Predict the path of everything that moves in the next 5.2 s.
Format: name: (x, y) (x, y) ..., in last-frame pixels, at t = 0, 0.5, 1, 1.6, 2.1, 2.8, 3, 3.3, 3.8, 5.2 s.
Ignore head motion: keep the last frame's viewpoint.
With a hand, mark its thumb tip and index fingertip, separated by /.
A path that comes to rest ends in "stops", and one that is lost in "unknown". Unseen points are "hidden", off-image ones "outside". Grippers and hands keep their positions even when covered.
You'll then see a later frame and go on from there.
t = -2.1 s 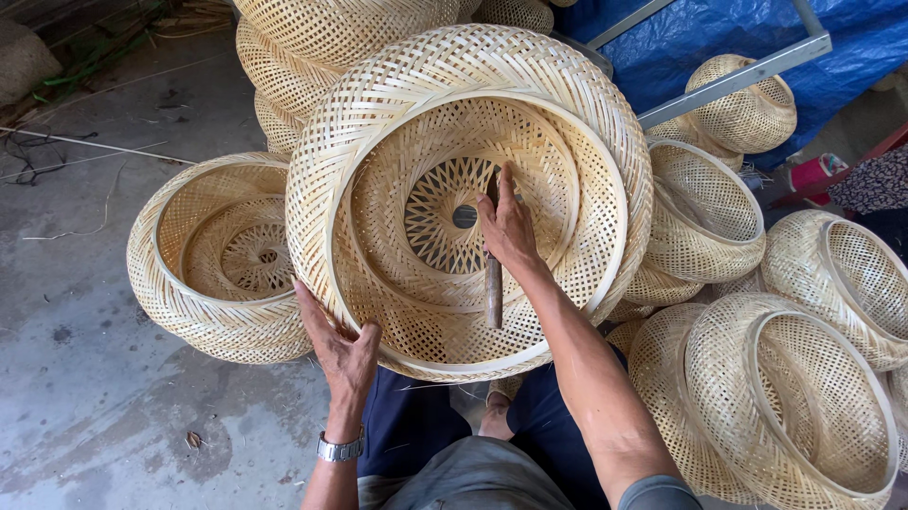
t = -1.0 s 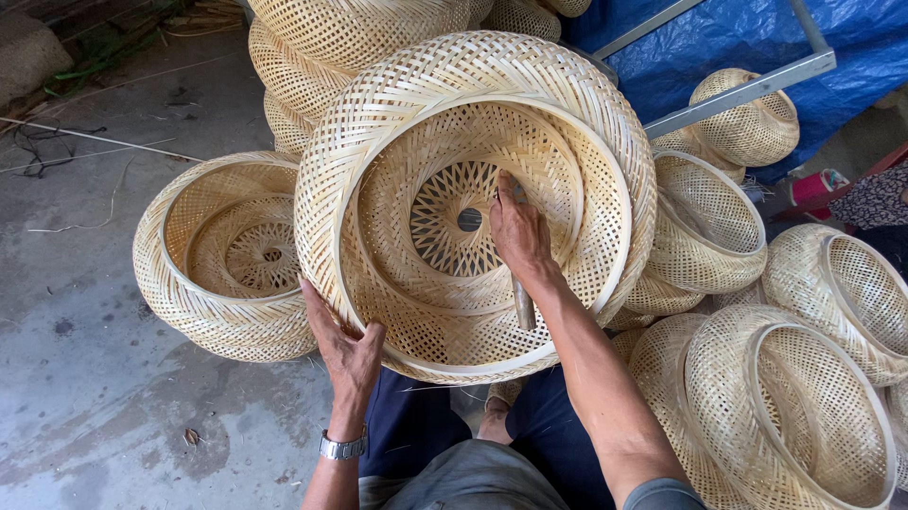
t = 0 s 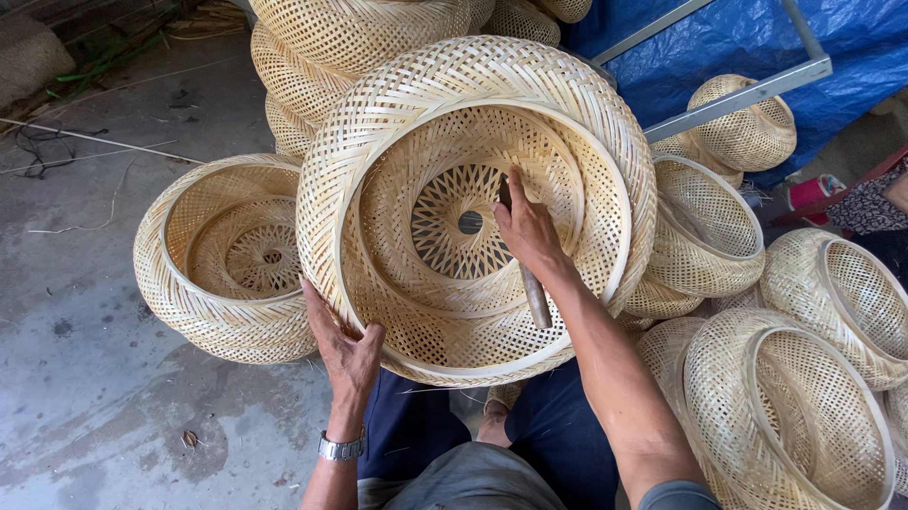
knife with wooden handle: (525, 259) (532, 257) (539, 256) (526, 259) (530, 257) (545, 254) (532, 264) (520, 264) (508, 263) (537, 256)
right hand: (497, 205)/(520, 166) (502, 201)/(509, 172) (521, 192)/(527, 167) (498, 208)/(521, 168) (503, 201)/(510, 174) (510, 196)/(519, 162) (502, 215)/(514, 180) (491, 211)/(511, 175) (489, 208)/(507, 176) (505, 193)/(509, 161)

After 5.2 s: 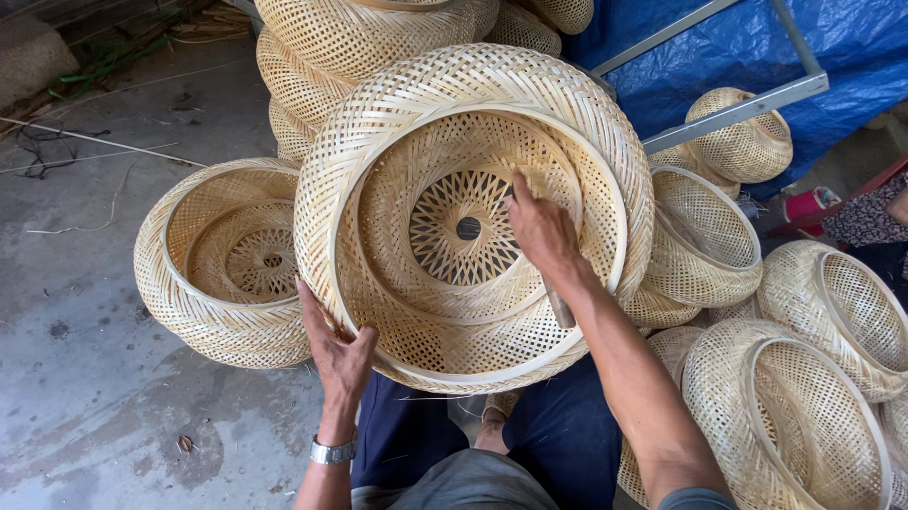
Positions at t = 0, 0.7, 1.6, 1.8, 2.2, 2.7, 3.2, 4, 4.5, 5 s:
large woven bamboo lampshade: (472, 218) (490, 231) (488, 230) (487, 230) (485, 228) (482, 242) stops
knife with wooden handle: (541, 262) (613, 233) (594, 252) (584, 258) (586, 229) (595, 217) (603, 231) (591, 242) (594, 243) (590, 221)
left hand: (368, 328)/(295, 280) (369, 293)/(314, 235) (373, 296)/(313, 244) (373, 298)/(310, 244) (373, 301)/(310, 246) (374, 279)/(314, 221) (371, 276)/(315, 220) (371, 281)/(316, 224) (368, 283)/(312, 226) (364, 283)/(308, 225)
right hand: (511, 199)/(516, 167) (539, 227)/(528, 187) (554, 229)/(525, 213) (538, 229)/(522, 216) (535, 197)/(534, 170) (514, 210)/(534, 204) (561, 215)/(535, 199) (544, 222)/(526, 202) (544, 221)/(537, 209) (546, 180)/(552, 184)

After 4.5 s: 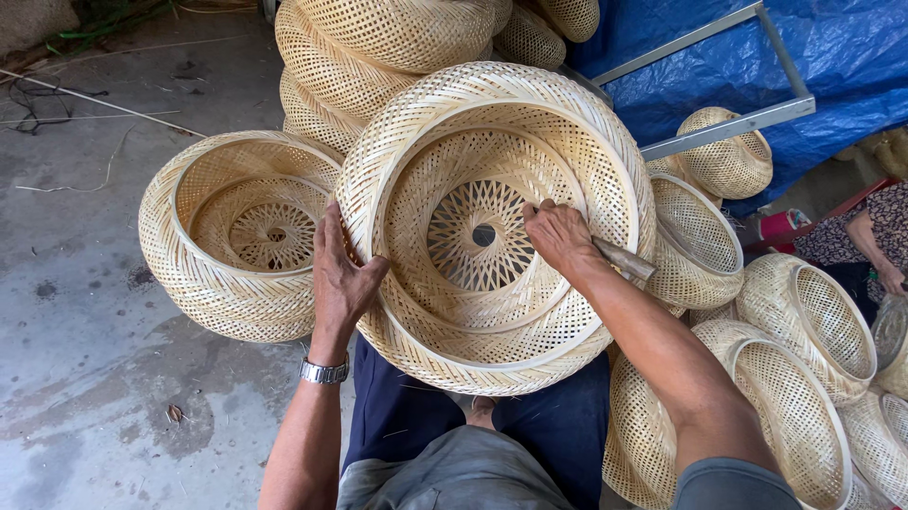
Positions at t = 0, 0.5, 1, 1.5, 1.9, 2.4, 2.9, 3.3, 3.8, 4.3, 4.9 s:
large woven bamboo lampshade: (494, 228) (490, 225) (495, 226) (495, 228) (491, 224) (480, 215) (466, 200) (463, 197) (475, 200) (481, 205) (491, 211)
knife with wooden handle: (592, 242) (591, 220) (547, 235) (540, 244) (569, 232) (609, 253) (665, 326) (606, 388) (635, 376) (555, 300) (536, 283)
left hand: (379, 261)/(328, 200) (374, 261)/(323, 199) (376, 264)/(325, 201) (374, 266)/(324, 204) (370, 266)/(318, 203) (342, 269)/(295, 211) (323, 273)/(280, 216) (323, 270)/(278, 215) (331, 264)/(286, 208) (367, 263)/(311, 204) (376, 259)/(323, 199)
right hand: (546, 218)/(539, 206) (553, 178)/(557, 183) (511, 217)/(513, 186) (521, 210)/(515, 193) (541, 154)/(545, 132) (601, 174)/(579, 141) (668, 248)/(684, 215) (616, 307)/(597, 324) (670, 305)/(646, 286) (477, 289)/(482, 264) (486, 274)/(450, 256)

